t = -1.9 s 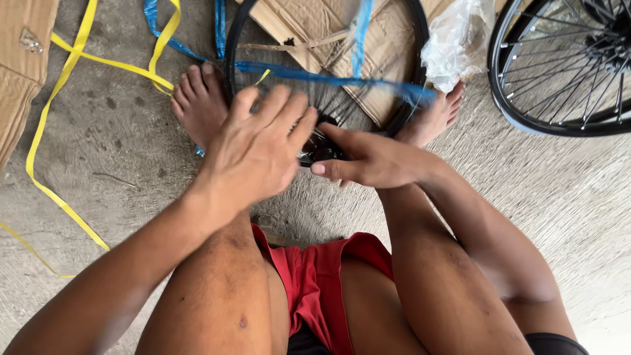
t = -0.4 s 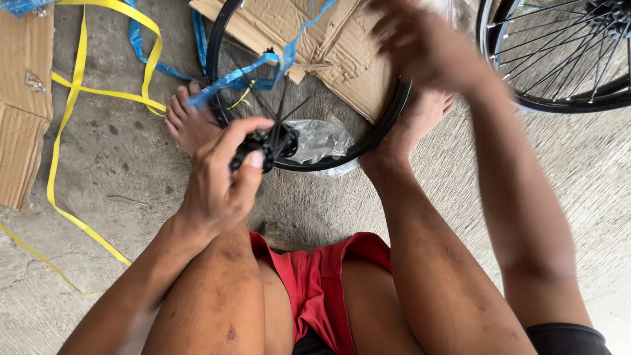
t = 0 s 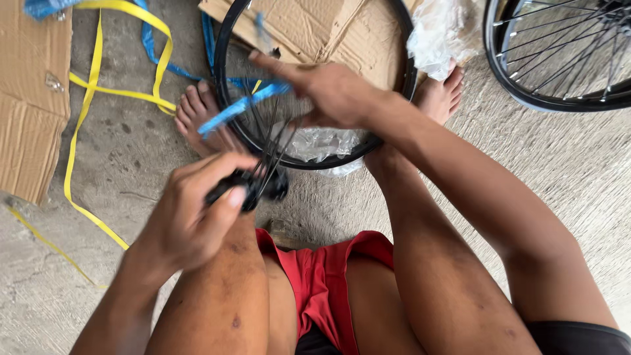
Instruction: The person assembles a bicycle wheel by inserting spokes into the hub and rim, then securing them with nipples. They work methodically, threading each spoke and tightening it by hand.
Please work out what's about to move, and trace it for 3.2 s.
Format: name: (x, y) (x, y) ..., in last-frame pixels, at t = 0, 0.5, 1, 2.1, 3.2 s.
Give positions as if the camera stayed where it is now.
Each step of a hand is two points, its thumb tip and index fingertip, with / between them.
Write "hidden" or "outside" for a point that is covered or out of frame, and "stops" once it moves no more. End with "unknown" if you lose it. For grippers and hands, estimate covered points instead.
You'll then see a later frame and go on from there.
black wheel hub with spokes: (251, 186) (176, 284) (278, 124) (322, 115) (327, 112)
short blue plastic twine: (258, 94) (382, 48) (362, 117) (380, 79) (380, 79)
left hand: (238, 190)/(250, 167) (120, 294)/(178, 244) (262, 143)/(275, 113) (315, 133)/(317, 102) (322, 49)/(311, 36)
right hand: (299, 120)/(264, 60) (373, 67)/(367, 91) (374, 155)/(359, 94) (335, 94)/(335, 95) (326, 74)/(323, 87)

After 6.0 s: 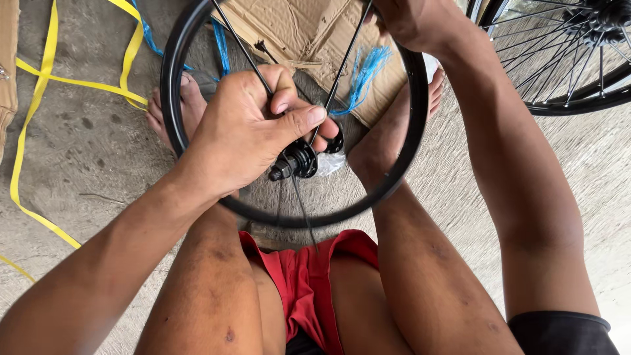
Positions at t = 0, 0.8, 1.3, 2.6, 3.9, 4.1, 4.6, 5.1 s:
black wheel hub with spokes: (306, 155) (309, 151) (307, 153) (343, 137) (308, 83) (315, 55) (317, 61) (306, 57)
black bicycle rim: (295, 89) (317, 151) (322, 153) (332, 161) (326, 149) (317, 142) (303, 149) (293, 153)
left hand: (316, 109)/(277, 114) (307, 112)/(280, 123) (298, 116)/(275, 127) (288, 81)/(311, 110) (275, 27)/(303, 32) outside outside outside
right hand: outside/(365, 1) (366, 7)/(363, 12) (375, 8)/(375, 17) (372, 31)/(359, 27) (380, 6)/(367, 2) outside outside outside

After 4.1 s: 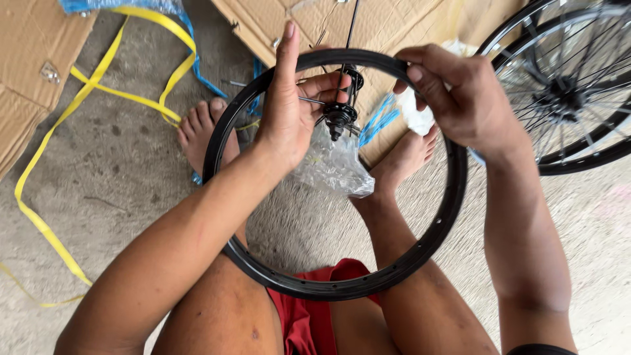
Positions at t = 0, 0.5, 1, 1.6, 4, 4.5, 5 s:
black wheel hub with spokes: (341, 104) (343, 108) (336, 104) (348, 115) (360, 121) (359, 124) (366, 128)
black bicycle rim: (335, 174) (322, 179) (315, 180) (318, 187) (331, 181) (331, 181) (335, 184)
left hand: (288, 36)/(336, 56) (298, 50)/(334, 57) (293, 45)/(330, 52) (309, 50)/(349, 57) (332, 58)/(372, 62) (331, 60)/(372, 62) (339, 70)/(379, 73)
right hand: (409, 68)/(398, 63) outside outside outside unknown

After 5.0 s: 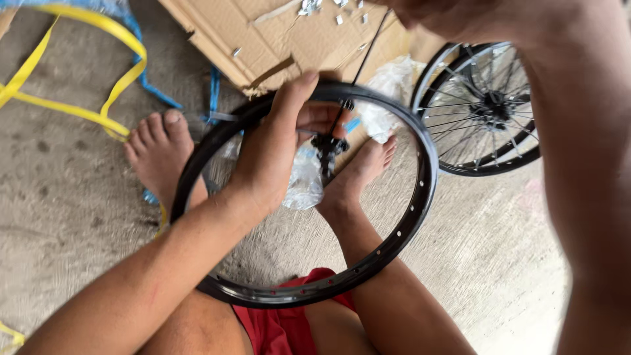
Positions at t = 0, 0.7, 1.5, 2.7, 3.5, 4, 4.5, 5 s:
black wheel hub with spokes: (331, 138) (316, 150) (319, 151) (327, 144) (327, 145) (330, 144) (329, 143) (326, 143)
silver spoke nipple: hidden (341, 29) (344, 32) (376, 7) (375, 1) hidden hidden hidden
left hand: (304, 82)/(340, 85) (282, 96)/(316, 101) (283, 95)/(317, 101) (321, 92)/(339, 119) (316, 86)/(341, 118) (319, 89)/(346, 114) (311, 85)/(341, 108) (309, 83)/(341, 112)
right hand: (424, 10)/(423, 16) (362, 19)/(339, 9) outside (182, 116)/(175, 113) (178, 118)/(172, 114) (189, 124)/(200, 108) (225, 106)/(213, 103) (221, 119)/(197, 103)

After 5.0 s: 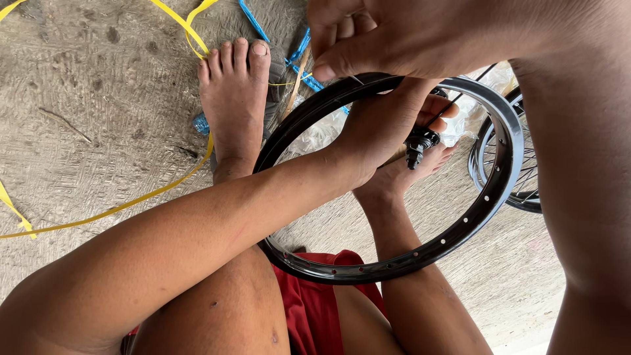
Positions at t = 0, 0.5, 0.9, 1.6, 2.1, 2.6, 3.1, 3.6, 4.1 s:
black wheel hub with spokes: (423, 134) (423, 136) (423, 135) (427, 139) (424, 136) (423, 138) (415, 141) (409, 136) (415, 141)
silver spoke nipple: hidden hidden hidden hidden hidden hidden (536, 9) (522, 13) hidden
silver spoke nipple: hidden hidden hidden hidden (322, 60) (323, 58) (316, 60) (308, 63) hidden
left hand: (443, 66)/(447, 107) (437, 68)/(446, 105) (437, 73)/(447, 112) (446, 80)/(454, 120) (440, 85)/(448, 115) (437, 79)/(448, 112) (425, 67)/(439, 96) (406, 68)/(422, 100) (413, 77)/(430, 105)
right hand: (345, 74)/(324, 48) (360, 71)/(329, 52) (361, 71)/(326, 49) (351, 102)/(349, 71) (348, 62)/(330, 57) (340, 65)/(335, 55) (319, 84)/(327, 63) (331, 63)/(319, 55) (440, 144)/(449, 125)

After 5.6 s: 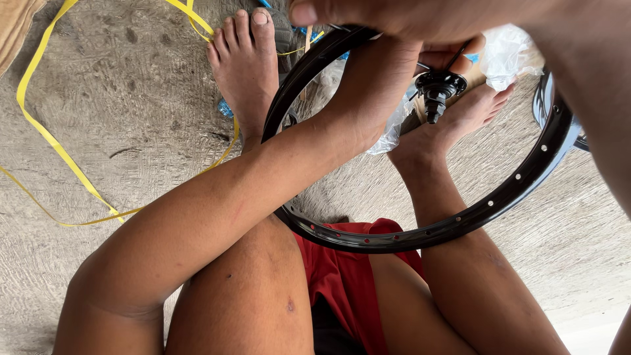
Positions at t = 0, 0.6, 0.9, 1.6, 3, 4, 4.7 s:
black wheel hub with spokes: (440, 82) (442, 82) (443, 82) (442, 81) (402, 98) (362, 26) (374, 14)
black bicycle rim: (417, 128) (418, 128) (420, 128) (421, 127) (392, 96) (366, 26) (369, 19)
left hand: outside/(462, 27) outside/(455, 31) (424, 4)/(463, 36) outside/(451, 26) (364, 10)/(397, 25) (277, 49)/(295, 48) outside
right hand: (502, 84)/(502, 78) (495, 89)/(496, 81) (498, 87)/(499, 75) (493, 90)/(485, 77) (382, 114)/(395, 76) (349, 37)/(347, 1) (363, 25)/outside

